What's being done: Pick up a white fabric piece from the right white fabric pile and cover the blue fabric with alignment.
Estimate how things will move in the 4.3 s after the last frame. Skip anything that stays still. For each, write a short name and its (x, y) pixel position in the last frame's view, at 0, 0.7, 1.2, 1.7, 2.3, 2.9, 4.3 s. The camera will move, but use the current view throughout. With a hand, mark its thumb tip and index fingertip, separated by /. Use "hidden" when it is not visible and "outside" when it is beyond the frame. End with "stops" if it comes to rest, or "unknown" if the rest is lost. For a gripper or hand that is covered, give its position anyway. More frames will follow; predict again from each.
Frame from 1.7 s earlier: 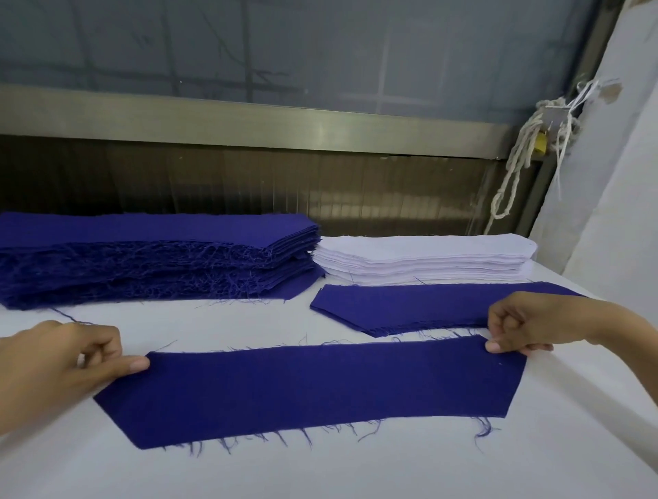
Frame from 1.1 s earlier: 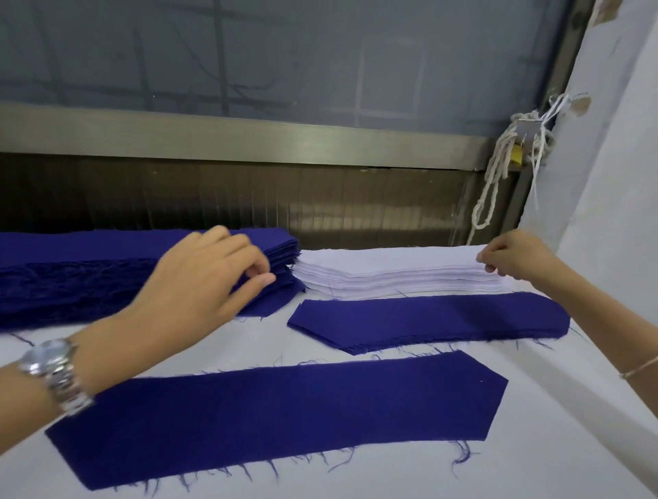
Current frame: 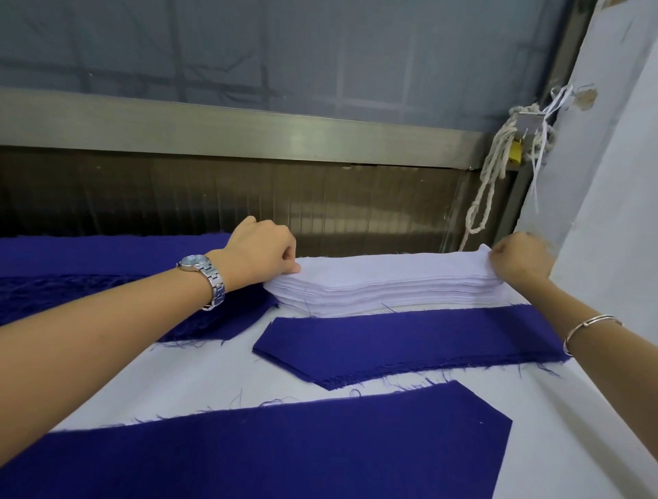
white fabric piece: (391, 270) (394, 265) (396, 246) (339, 260) (261, 407) (260, 459) (255, 459)
left hand: (303, 259)/(289, 260) (300, 264)/(308, 248) (296, 219)/(288, 221) (197, 233)/(192, 254) (3, 418)/(8, 428) (3, 476)/outside (39, 377)/(32, 394)
right hand: (492, 248)/(500, 259) (505, 252)/(511, 259) (512, 240)/(512, 242) (486, 255)/(491, 259) (472, 368)/(500, 375) (470, 414)/(498, 408) (470, 338)/(473, 343)

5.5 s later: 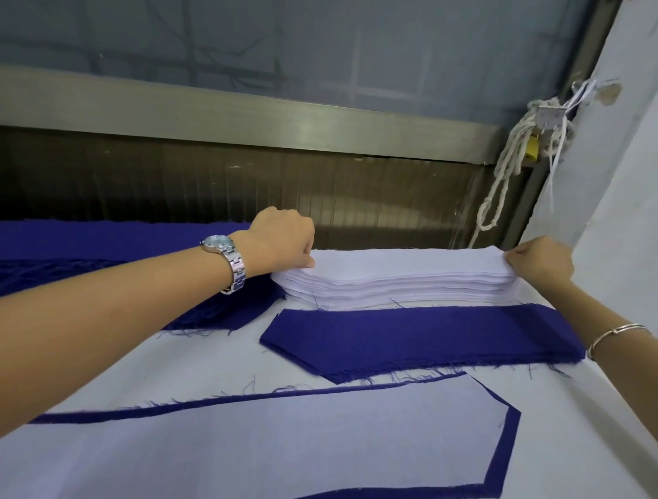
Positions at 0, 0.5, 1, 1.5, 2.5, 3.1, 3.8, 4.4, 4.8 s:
white fabric piece: (401, 263) (403, 264) (403, 257) (400, 231) (275, 403) (277, 434) (291, 427) (299, 416) (289, 432)
left hand: (317, 257)/(301, 256) (314, 255)/(307, 245) (313, 256)/(307, 245) (288, 200)/(280, 204) outside/(32, 424) (35, 460)/outside (28, 449)/outside outside outside
right hand: (512, 255)/(512, 263) (519, 255)/(518, 238) (515, 252)/(522, 250) (529, 242)/(527, 241) (493, 368)/(508, 378) (488, 403)/(504, 398) (489, 392)/(503, 382) (491, 399)/(493, 387) (386, 287)/(383, 298)

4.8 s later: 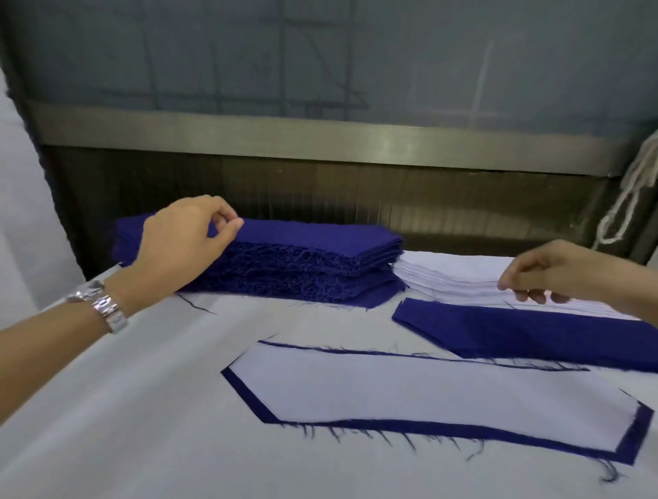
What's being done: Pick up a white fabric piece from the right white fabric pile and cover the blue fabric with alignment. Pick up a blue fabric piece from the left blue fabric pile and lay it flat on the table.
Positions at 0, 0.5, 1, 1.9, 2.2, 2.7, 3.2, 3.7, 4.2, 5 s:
blue fabric piece: (262, 231) (262, 231) (262, 231) (268, 234) (268, 234) (269, 230) (267, 230) (257, 229) (267, 229) (382, 277)
left hand: (242, 218)/(237, 219) (273, 218)/(270, 218) (283, 223)/(276, 222) (283, 227)/(278, 219) (282, 227)/(281, 214) (281, 228)/(298, 208) (282, 228)/(296, 206) (241, 216)/(246, 210) (165, 210)/(165, 203) (236, 241)/(224, 262)
right hand: (505, 285)/(503, 293) (385, 225)/(388, 232) (376, 225)/(382, 226) (367, 229)/(370, 231) (368, 227)/(377, 226) (376, 216)/(377, 221) (377, 218)/(377, 218) (377, 232)/(381, 230) (392, 219)/(387, 218) (550, 269)/(551, 272)

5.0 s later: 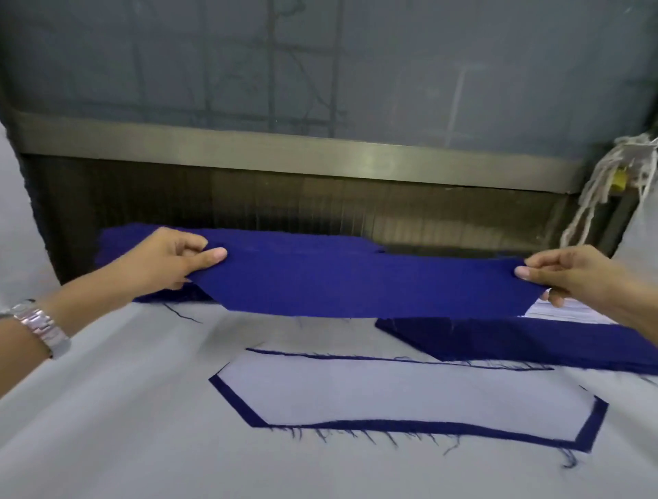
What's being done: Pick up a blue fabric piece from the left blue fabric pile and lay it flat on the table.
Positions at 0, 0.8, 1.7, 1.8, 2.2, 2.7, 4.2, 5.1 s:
blue fabric piece: (365, 285) (406, 399) (400, 396) (400, 396) (397, 395) (398, 395) (457, 323) (509, 334)
left hand: (224, 251)/(212, 272) (250, 355)/(227, 377) (243, 353)/(216, 369) (242, 353)/(219, 365) (245, 350)/(230, 341) (259, 374)/(219, 364) (323, 310)/(311, 324) (395, 313)/(386, 326)
right hand: (517, 277)/(518, 280) (562, 377)/(567, 374) (572, 397)/(576, 385) (573, 399)/(578, 387) (565, 373)/(575, 384) (553, 385)/(566, 387) (608, 323)/(625, 328) (643, 337)/outside

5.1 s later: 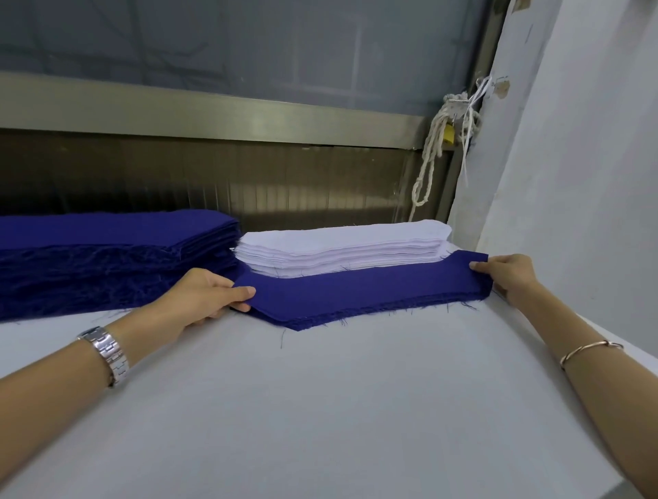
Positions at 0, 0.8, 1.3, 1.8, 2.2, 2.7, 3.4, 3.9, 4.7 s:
blue fabric piece: (77, 229) (77, 229) (77, 229) (77, 229) (77, 229) (77, 229) (10, 231) (26, 228) (21, 214)
left hand: (254, 289)/(246, 305) (248, 292)/(243, 301) (251, 295)/(240, 308) (214, 249)/(204, 273) (48, 204)/(53, 197) outside outside outside outside
right hand: (469, 269)/(484, 275) (479, 269)/(489, 278) (482, 275)/(489, 282) (446, 253)/(442, 246) (303, 233)/(298, 236) (209, 207)/(218, 218) (208, 209)/(215, 195) (206, 197)/(207, 187) (212, 190)/(212, 190)

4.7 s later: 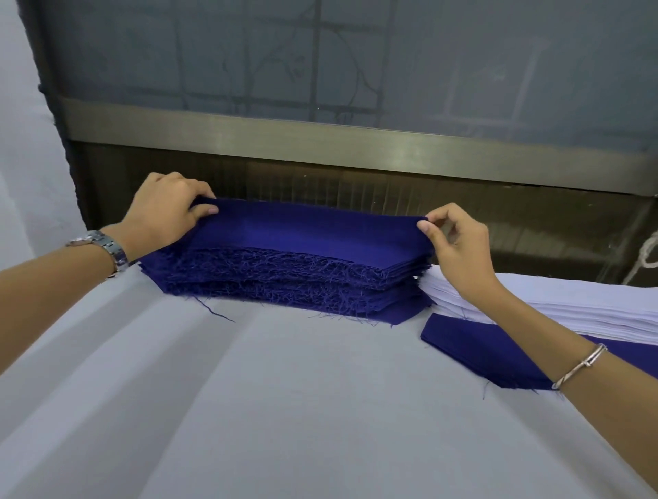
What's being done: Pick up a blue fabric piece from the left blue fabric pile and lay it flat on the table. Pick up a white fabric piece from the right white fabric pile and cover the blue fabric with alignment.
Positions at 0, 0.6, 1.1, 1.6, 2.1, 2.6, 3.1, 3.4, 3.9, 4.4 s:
blue fabric piece: (298, 228) (381, 279) (437, 419) (434, 429) (433, 424) (425, 427) stops
left hand: (213, 202)/(211, 195) (256, 234)/(259, 231) (305, 364)/(304, 381) (302, 380)/(291, 372) (287, 376)/(276, 338) (352, 304)/(348, 287) (443, 256)/(454, 251) (457, 256)/(449, 259) (453, 266)/(445, 267) (457, 268)/(449, 263)
right hand: (423, 223)/(424, 223) (555, 275)/(555, 283) (627, 408)/(641, 416) (630, 421)/(652, 428) (631, 419)/(652, 427) (647, 340)/outside outside outside outside outside

